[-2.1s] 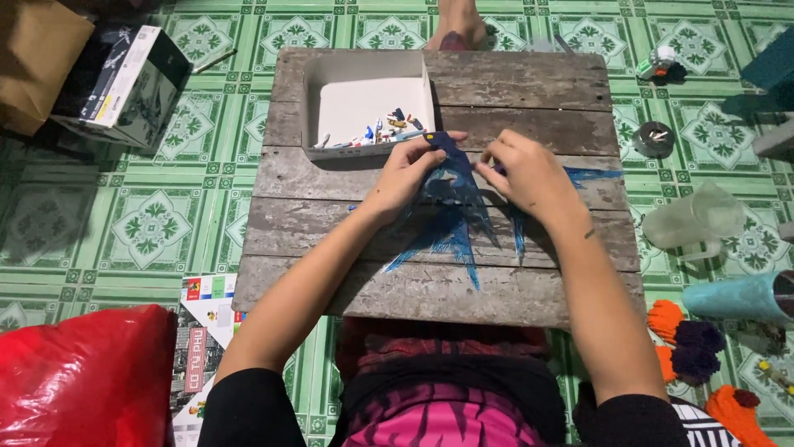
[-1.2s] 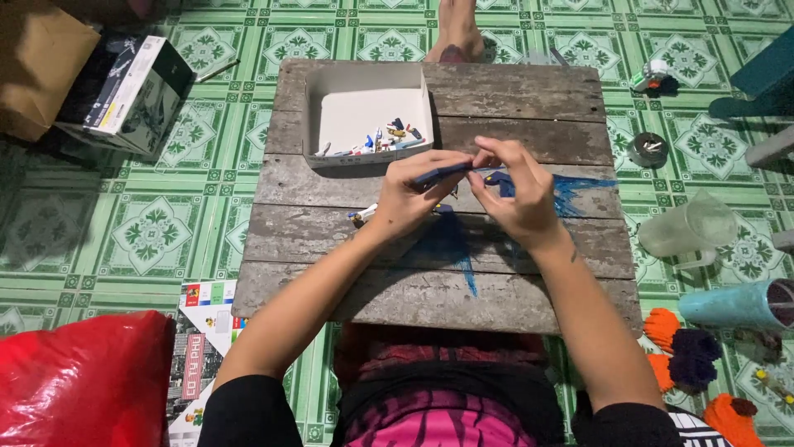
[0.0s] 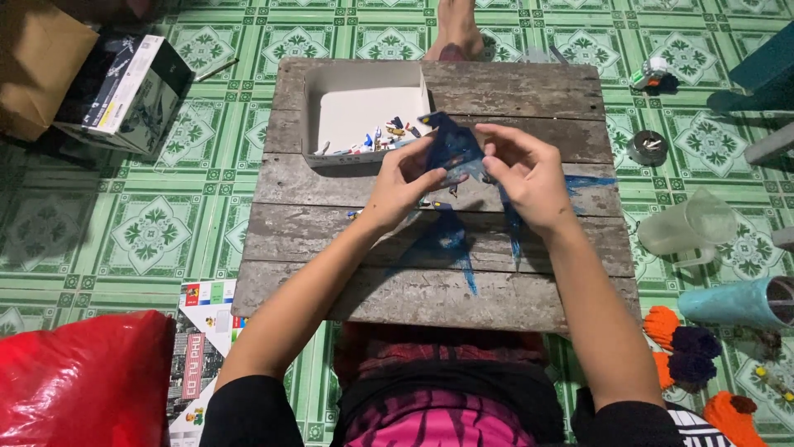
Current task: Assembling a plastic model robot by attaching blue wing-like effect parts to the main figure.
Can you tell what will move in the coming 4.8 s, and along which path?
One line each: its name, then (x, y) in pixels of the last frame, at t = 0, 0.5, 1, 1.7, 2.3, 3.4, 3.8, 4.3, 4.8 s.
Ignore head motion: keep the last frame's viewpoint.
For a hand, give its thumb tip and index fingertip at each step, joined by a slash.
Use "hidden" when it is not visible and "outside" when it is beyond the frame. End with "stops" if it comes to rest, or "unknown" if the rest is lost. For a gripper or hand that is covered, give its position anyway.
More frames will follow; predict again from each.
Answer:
dark blue wing frame with yellow tip: (449, 134) (469, 113) (467, 107) (457, 137) (456, 135) (454, 131) (455, 132) (454, 135) (451, 138)
translucent blue wing effect part: (457, 166) (469, 145) (471, 138) (489, 142) stops
left hand: (448, 174)/(446, 138) (442, 155)/(446, 128) (449, 157)/(453, 127) (457, 170)/(459, 168) (459, 168)/(459, 168) (458, 166)/(461, 163) (457, 165)/(461, 163) (460, 164)/(461, 160) (452, 162)/(451, 161)
right hand: (483, 161)/(479, 128) (493, 149)/(492, 113) (498, 144)/(502, 126) (465, 148)/(471, 181) (467, 146)/(474, 182) (472, 152)/(473, 167) (468, 152)/(468, 165) (471, 147)/(474, 179) (465, 148)/(473, 187)

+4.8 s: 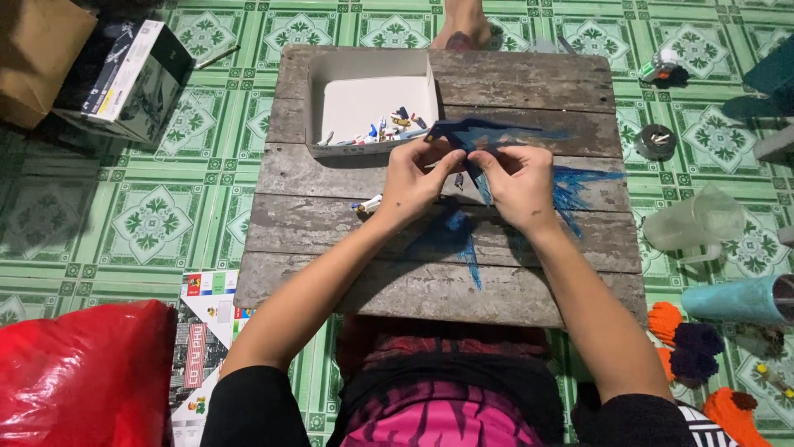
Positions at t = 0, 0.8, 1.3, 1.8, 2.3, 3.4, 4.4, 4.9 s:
dark blue wing frame with yellow tip: (459, 130) (459, 130) (457, 129) (465, 138) (460, 193) (444, 145) (468, 169) (465, 155)
translucent blue wing effect part: (493, 139) (492, 141) (490, 142) (497, 145) (483, 170) (524, 133) (526, 126) (526, 126)
left hand: (459, 155)/(458, 153) (459, 155)/(456, 167) (459, 154)/(457, 166) (469, 157)/(465, 137) (462, 165)/(469, 163) (443, 154)/(449, 114) (460, 178)/(469, 144) (459, 167)/(465, 133)
right hand: (473, 141)/(480, 181) (478, 147)/(478, 171) (478, 147)/(481, 178) (482, 150)/(488, 182) (466, 176)/(497, 209) (517, 130)/(533, 144) (476, 178)/(479, 150) (495, 162)/(507, 117)

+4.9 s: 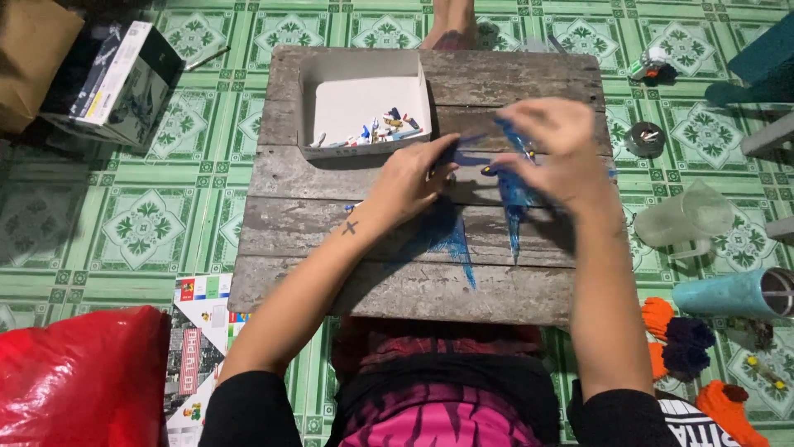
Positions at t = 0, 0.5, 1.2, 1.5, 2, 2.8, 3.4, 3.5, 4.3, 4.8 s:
dark blue wing frame with yellow tip: (457, 154) (471, 144) stops
dark blue wing frame with yellow tip: (502, 174) (506, 173) (512, 169) (487, 180) (487, 193) (485, 161) (483, 154) (485, 154) (485, 153) (493, 158)
translucent blue wing effect part: (519, 196) (526, 188) (554, 184) (518, 179) (513, 203) (518, 177) (512, 172) (511, 170) (504, 172) (518, 172)
left hand: (451, 167)/(457, 133) (444, 152)/(450, 137) (495, 167)/(496, 162) (479, 170)/(482, 164) (484, 173)/(489, 176) (499, 175)/(494, 175) (494, 162)/(491, 167) (496, 162)/(491, 167) (488, 162)/(486, 167) (496, 163)/(499, 158)
right hand: (487, 161)/(498, 116) (537, 187)/(547, 154) (599, 127)/(576, 121) (511, 173)/(526, 196) (495, 181)/(529, 213) (517, 156)/(537, 206) (521, 146)/(533, 197) (520, 147)/(534, 200) (527, 151)/(521, 188) (510, 173)/(505, 182)

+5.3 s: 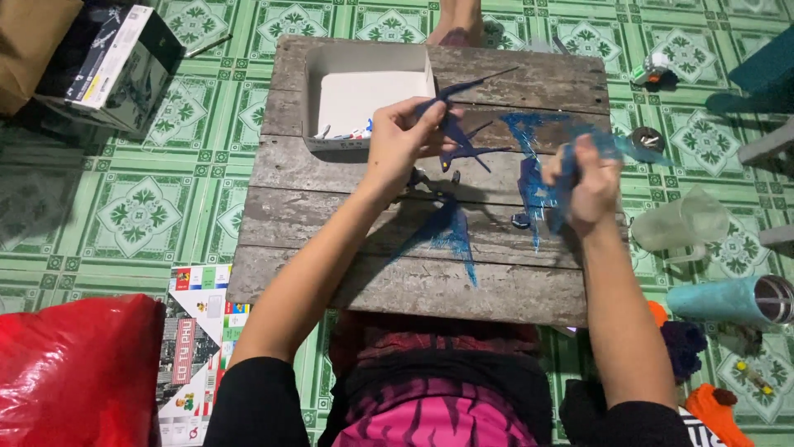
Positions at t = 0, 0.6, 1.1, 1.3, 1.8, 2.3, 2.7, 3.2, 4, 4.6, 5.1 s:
translucent blue wing effect part: (522, 127) (522, 127) (522, 127) (512, 113) (523, 112) (535, 82) (542, 87) stops
dark blue wing frame with yellow tip: (443, 102) (465, 141) (480, 169) (481, 170) (481, 174) (483, 179) (483, 179) (483, 179) (483, 179) hidden hidden
translucent blue wing effect part: (583, 151) (564, 115) (524, 109) (519, 110) (525, 110) (538, 81) (545, 84) stops
dark blue wing frame with yellow tip: (530, 170) (530, 170) (530, 170) (530, 170) (530, 170) (530, 170) (516, 160) (524, 165) (458, 137) (472, 161) (472, 161)
translucent blue wing effect part: (536, 195) (536, 195) (536, 195) (536, 195) (536, 195) (536, 195) (529, 181) (535, 184) (494, 140) (500, 173) (498, 175)
left hand: (442, 105)/(448, 106) (465, 144)/(470, 131) (473, 180)/(476, 165) (469, 182)/(469, 168) (470, 181)/(464, 170) (470, 180)/(466, 166) (475, 180)/(471, 167) (477, 182)/(479, 170) (462, 143)/(463, 135) (468, 169)/(470, 159) (473, 164)/(474, 157)
right hand: (588, 132)/(563, 163) (542, 130)/(547, 139) (510, 113)/(546, 107) (511, 135)/(521, 108) (521, 142)/(527, 102) (538, 106)/(526, 61) (539, 188)/(540, 165) (539, 203)/(543, 171) (525, 109)/(545, 112) (485, 167)/(517, 203) (488, 165)/(523, 198)

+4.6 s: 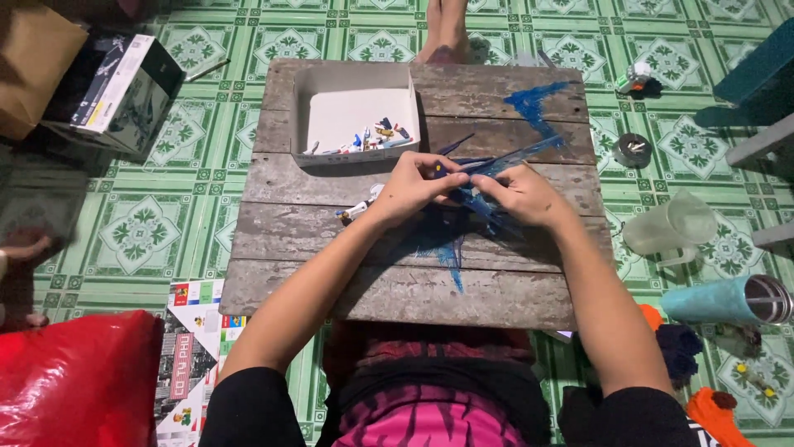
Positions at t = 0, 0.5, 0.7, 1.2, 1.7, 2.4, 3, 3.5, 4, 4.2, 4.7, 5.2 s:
dark blue wing frame with yellow tip: (462, 173) (462, 173) (469, 181) (470, 178) (469, 170) (471, 174) (472, 181) (474, 181) (473, 177) (472, 176) (471, 174) (461, 139)
translucent blue wing effect part: (489, 184) (487, 186) (487, 190) (486, 195) (484, 192) (485, 191) (491, 192) (490, 191) (487, 188) (486, 187) (488, 186) (488, 154)
left hand: (462, 181)/(463, 171) (465, 176)/(467, 170) (473, 189)/(476, 176) (473, 172)/(480, 170) (472, 171)/(478, 167) (474, 169)/(480, 166) (475, 183)/(484, 184) (473, 179)/(479, 178) (472, 180)/(480, 172) (474, 178)/(481, 168) (469, 172)/(479, 166) (464, 158)/(467, 148)
right hand: (478, 179)/(509, 214) (480, 177)/(515, 208) (475, 191)/(508, 219) (472, 182)/(510, 213) (478, 180)/(513, 210) (476, 182)/(512, 213) (476, 187)/(509, 219) (473, 187)/(514, 215) (475, 190)/(515, 216) (480, 185)/(519, 213) (471, 182)/(514, 214) (474, 162)/(483, 197)

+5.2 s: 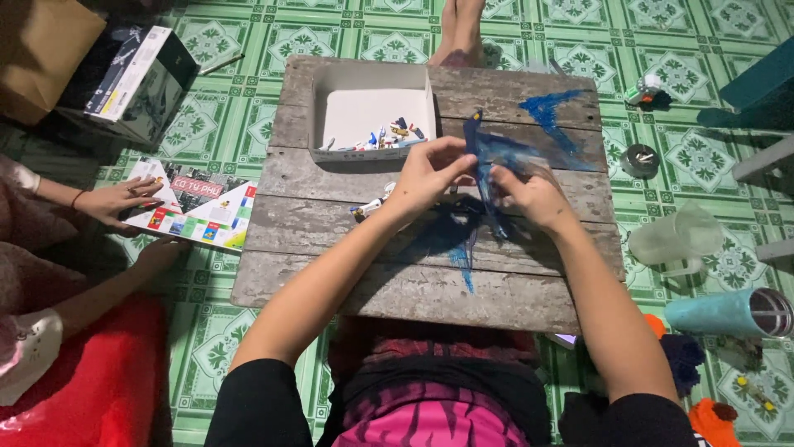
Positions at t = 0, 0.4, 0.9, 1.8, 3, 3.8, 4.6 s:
dark blue wing frame with yellow tip: (476, 139) (471, 128) (461, 138) (455, 134) (465, 151) (481, 164) (511, 167)
translucent blue wing effect part: (500, 155) (498, 145) (492, 155) (488, 185) (542, 133) (544, 126) (544, 126)
left hand: (475, 159)/(478, 149) (468, 158)/(473, 152) (458, 145)/(459, 138) (451, 130)/(454, 131) (465, 159)/(461, 127) (475, 169)/(473, 139) (447, 180)/(450, 178)
right hand: (484, 163)/(492, 198) (485, 169)/(488, 187) (482, 182)/(492, 196) (474, 190)/(479, 209) (555, 122)/(564, 127) (475, 175)/(488, 152) (519, 159)/(550, 112)

